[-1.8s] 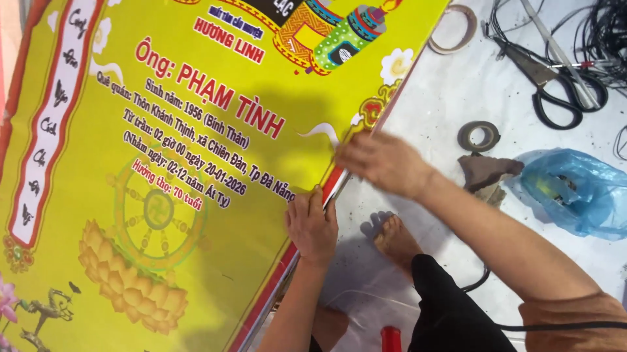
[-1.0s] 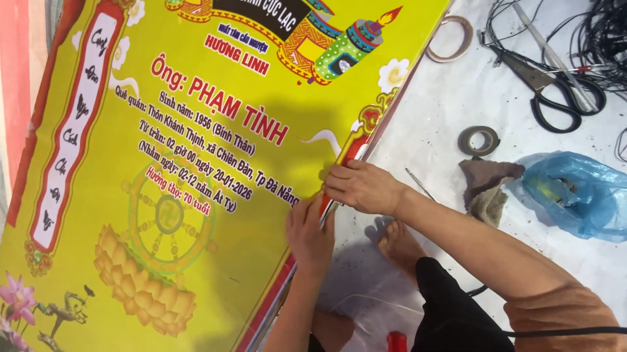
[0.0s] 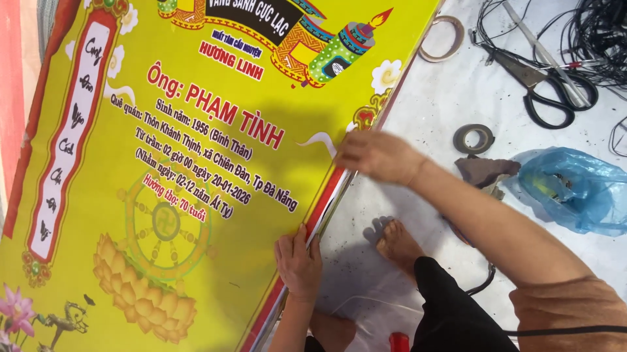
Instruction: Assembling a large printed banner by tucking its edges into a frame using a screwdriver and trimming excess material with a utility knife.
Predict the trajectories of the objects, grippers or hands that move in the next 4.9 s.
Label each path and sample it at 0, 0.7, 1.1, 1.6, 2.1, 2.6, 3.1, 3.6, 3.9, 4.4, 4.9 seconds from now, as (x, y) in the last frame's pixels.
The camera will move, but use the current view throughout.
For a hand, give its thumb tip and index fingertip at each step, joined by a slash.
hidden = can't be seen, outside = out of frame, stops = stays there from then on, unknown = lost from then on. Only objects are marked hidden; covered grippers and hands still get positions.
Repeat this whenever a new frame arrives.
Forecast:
blue-handled screwdriver: (439, 207) (439, 207) (439, 207) (439, 207) (439, 207) (439, 207) (439, 207) (439, 207) (439, 207) (439, 207) (483, 206)
left hand: (313, 237)/(302, 225) (312, 234)/(302, 223) (348, 179)/(336, 165) (350, 160)/(341, 151) (350, 160)/(339, 151) (377, 113)/(369, 98) (377, 110)/(370, 98) (378, 111)/(370, 96) (381, 113)/(375, 98) (324, 273)/(327, 253) outside
right hand: (355, 157)/(336, 159) (382, 110)/(369, 104) (371, 110)/(369, 107) (368, 104)/(372, 105) (371, 103)/(370, 101) (376, 73)/(392, 95) (384, 63)/(393, 90) (393, 42)/(402, 69) (398, 39)/(402, 62) (442, 169)/(454, 167) (487, 200)/(499, 185)

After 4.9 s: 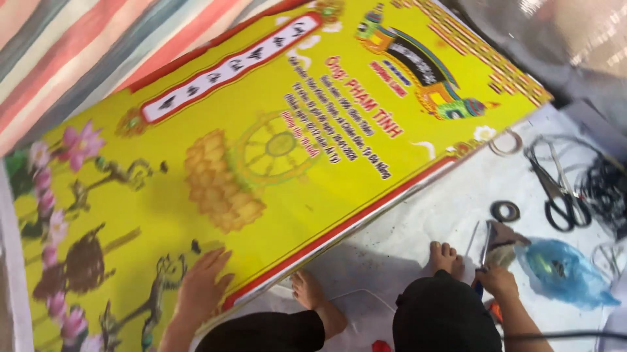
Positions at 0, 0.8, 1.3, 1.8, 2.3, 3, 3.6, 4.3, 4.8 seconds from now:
blue-handled screwdriver: (483, 262) (479, 273) (476, 280) (476, 280) (476, 280) (476, 280) hidden hidden hidden
left hand: (230, 278)/(229, 253) (304, 262)/(306, 244) (315, 257)/(313, 251) (334, 251)/(331, 232) (351, 234)/(344, 215) (341, 236)/(337, 215) (259, 255)/(247, 236) (298, 251)/(316, 259) (292, 257)/(287, 249)
right hand: (478, 275)/(486, 273) (363, 213)/(367, 211) (360, 241)/(369, 248) (356, 242)/(362, 240) (357, 236)/(359, 234) (348, 232)/(349, 232) (334, 239)/(336, 238) (322, 242)/(325, 237) (310, 243)/(308, 239)

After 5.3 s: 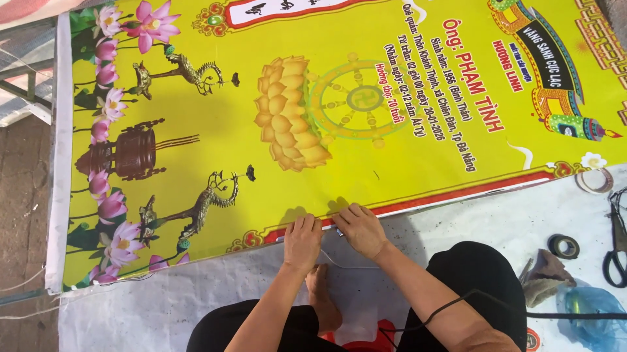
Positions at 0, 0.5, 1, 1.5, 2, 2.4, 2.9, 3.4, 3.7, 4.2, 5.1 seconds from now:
left hand: (322, 234)/(317, 223) (325, 230)/(320, 219) (321, 232)/(318, 219) (348, 223)/(340, 212) (352, 223)/(346, 213) (357, 223)/(352, 209) (382, 214)/(383, 205) (399, 211)/(394, 200) (400, 213)/(397, 203) (409, 209)/(410, 203) (264, 255)/(270, 232)
right hand: (336, 223)/(337, 221) (344, 221)/(342, 214) (357, 218)/(356, 214) (369, 214)/(367, 209) (382, 213)/(379, 204) (381, 211)/(379, 206) (410, 206)/(408, 200) (410, 203)/(415, 201) (423, 209)/(431, 203) (417, 210)/(425, 202) (336, 237)/(337, 226)

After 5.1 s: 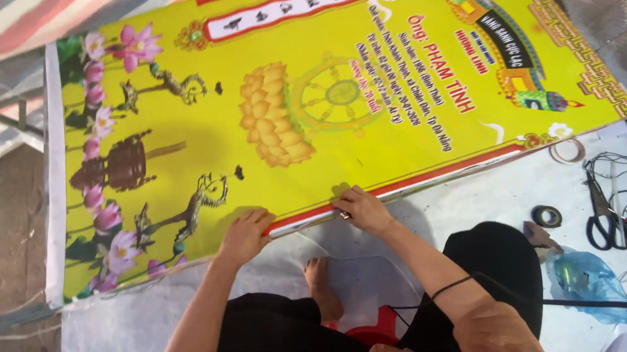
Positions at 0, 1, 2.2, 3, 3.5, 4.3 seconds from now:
blue-handled screwdriver: hidden hidden (491, 261) (416, 156) (367, 171) (391, 159)
left hand: (269, 242)/(273, 220) (250, 222)/(252, 218) (320, 209)/(317, 186) (350, 200)/(348, 177) (348, 201)/(345, 177) (346, 200)/(353, 180)
right hand: (335, 214)/(335, 205) (288, 211)/(289, 204) (489, 265)/(497, 277) (399, 165)/(414, 149) (359, 184)/(361, 172) (380, 168)/(393, 156)

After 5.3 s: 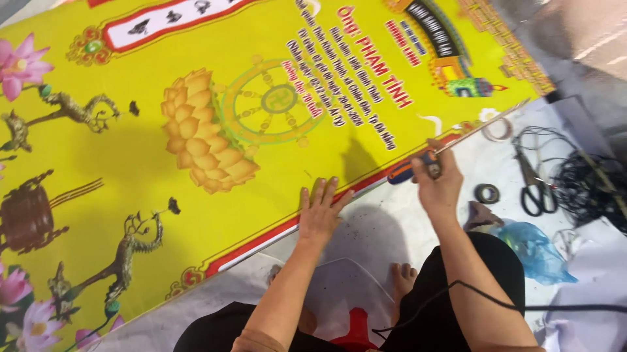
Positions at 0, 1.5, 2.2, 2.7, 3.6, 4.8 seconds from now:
blue-handled screwdriver: (443, 151) (521, 183) (493, 153) (500, 157) (487, 164) (489, 164)
left hand: (338, 219)/(350, 191) (388, 199)/(406, 169) (403, 185)/(419, 160) (425, 174)/(439, 154) (413, 171)/(426, 155) (412, 169)/(424, 154)
right hand: (415, 160)/(430, 139) (505, 177)/(520, 144) (482, 139)/(474, 128) (487, 150)/(493, 131) (470, 153)/(468, 138) (465, 152)/(465, 138)

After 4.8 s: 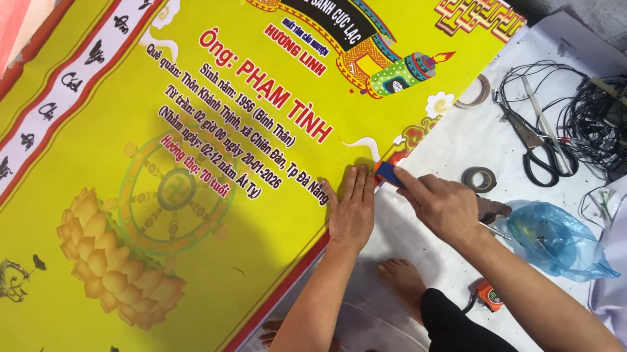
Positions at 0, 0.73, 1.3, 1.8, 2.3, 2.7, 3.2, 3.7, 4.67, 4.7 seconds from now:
blue-handled screwdriver: (436, 200) (437, 201) (448, 194) (450, 189) (460, 189) (451, 194) (437, 207) (437, 196) (476, 158) (480, 156)
left hand: (362, 200)/(370, 176) (362, 200)/(373, 176) (364, 200)/(372, 176) (364, 199)/(375, 174) (364, 201)/(384, 177) (363, 201)/(380, 178) (362, 196)/(370, 169) stops
right hand: (403, 188)/(399, 169) (405, 190)/(401, 168) (415, 183)/(400, 158) (426, 177)/(417, 149) (422, 175)/(419, 149) (417, 187)/(423, 146) (407, 196)/(398, 175) (407, 188)/(398, 165) (447, 141)/(450, 114) (448, 138)/(453, 111)

